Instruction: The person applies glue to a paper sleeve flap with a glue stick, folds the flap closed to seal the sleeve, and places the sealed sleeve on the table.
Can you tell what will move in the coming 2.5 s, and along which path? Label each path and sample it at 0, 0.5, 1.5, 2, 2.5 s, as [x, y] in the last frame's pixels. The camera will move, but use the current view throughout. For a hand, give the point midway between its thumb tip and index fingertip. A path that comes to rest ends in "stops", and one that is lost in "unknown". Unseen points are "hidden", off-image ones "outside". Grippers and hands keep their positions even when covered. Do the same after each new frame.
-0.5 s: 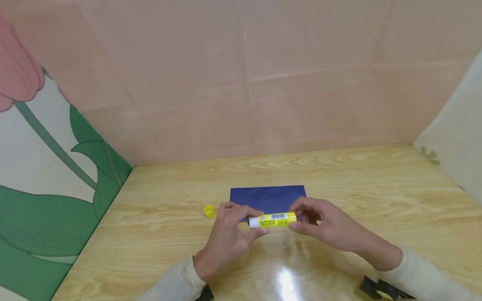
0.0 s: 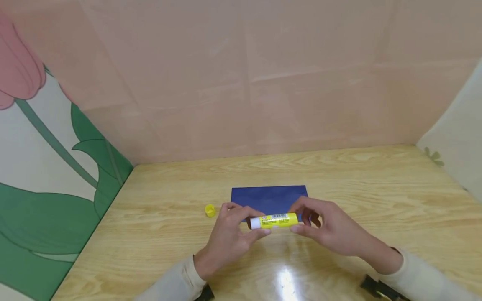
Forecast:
yellow glue stick: [274, 221] [275, 223] [279, 228] [282, 235] [282, 238]
left hand: [276, 227] [277, 229] [281, 233] [284, 239] [237, 210]
right hand: [300, 224] [299, 224] [289, 231] [290, 236] [291, 237]

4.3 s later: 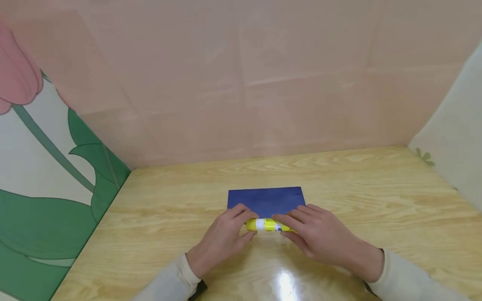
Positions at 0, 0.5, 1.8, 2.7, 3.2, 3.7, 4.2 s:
yellow glue stick: [278, 225] [279, 227] [277, 229] [305, 202] stops
yellow glue stick cap: [252, 225] [255, 227] [259, 229] [291, 202] [300, 195] [302, 191] [302, 191]
left hand: [266, 228] [269, 229] [273, 233] [262, 239] stops
right hand: [286, 226] [285, 228] [289, 230] [311, 205] [316, 210] [314, 212] [313, 213]

